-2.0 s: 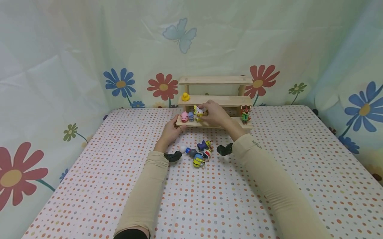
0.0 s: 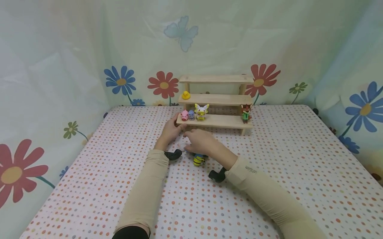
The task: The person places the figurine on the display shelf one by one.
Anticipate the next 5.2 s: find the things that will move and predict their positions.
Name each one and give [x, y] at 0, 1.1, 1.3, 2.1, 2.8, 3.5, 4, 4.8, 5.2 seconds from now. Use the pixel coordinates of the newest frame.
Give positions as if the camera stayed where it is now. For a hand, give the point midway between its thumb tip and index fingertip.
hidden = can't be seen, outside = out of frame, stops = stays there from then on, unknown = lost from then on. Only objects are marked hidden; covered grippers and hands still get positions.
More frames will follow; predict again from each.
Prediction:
small dark gray and blue figurine: hidden [192, 137] [202, 126] [216, 115] [213, 115] stops
right hand: [192, 143] [200, 139] [208, 129] [222, 113] [219, 114] [220, 110] [220, 110] [220, 110] [211, 109]

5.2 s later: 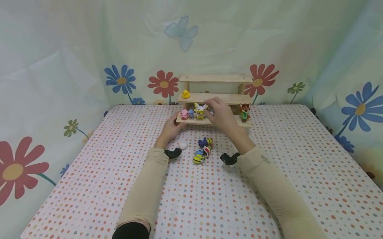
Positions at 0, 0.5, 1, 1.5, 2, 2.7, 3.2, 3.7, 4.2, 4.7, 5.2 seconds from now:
small round white figurine: [183, 145] [183, 145] [184, 142] [207, 120] [218, 116] stops
right hand: [211, 108] [190, 143] [191, 142] [211, 122] [221, 116] [228, 110] stops

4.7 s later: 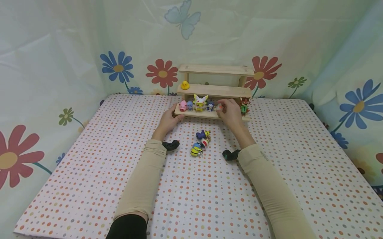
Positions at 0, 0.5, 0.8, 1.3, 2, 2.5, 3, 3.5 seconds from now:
yellow and black striped minion figurine: [196, 150] [196, 150] [196, 150] [196, 150] [191, 151] [198, 125] [229, 94] [246, 80]
right hand: [226, 106] [226, 106] [227, 102] [198, 136] [197, 154] [200, 129] [235, 93] [254, 79]

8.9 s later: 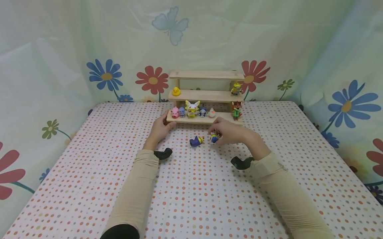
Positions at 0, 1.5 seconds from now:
minion figurine with crown: [214, 138] [189, 89]
right hand: [220, 139] [195, 88]

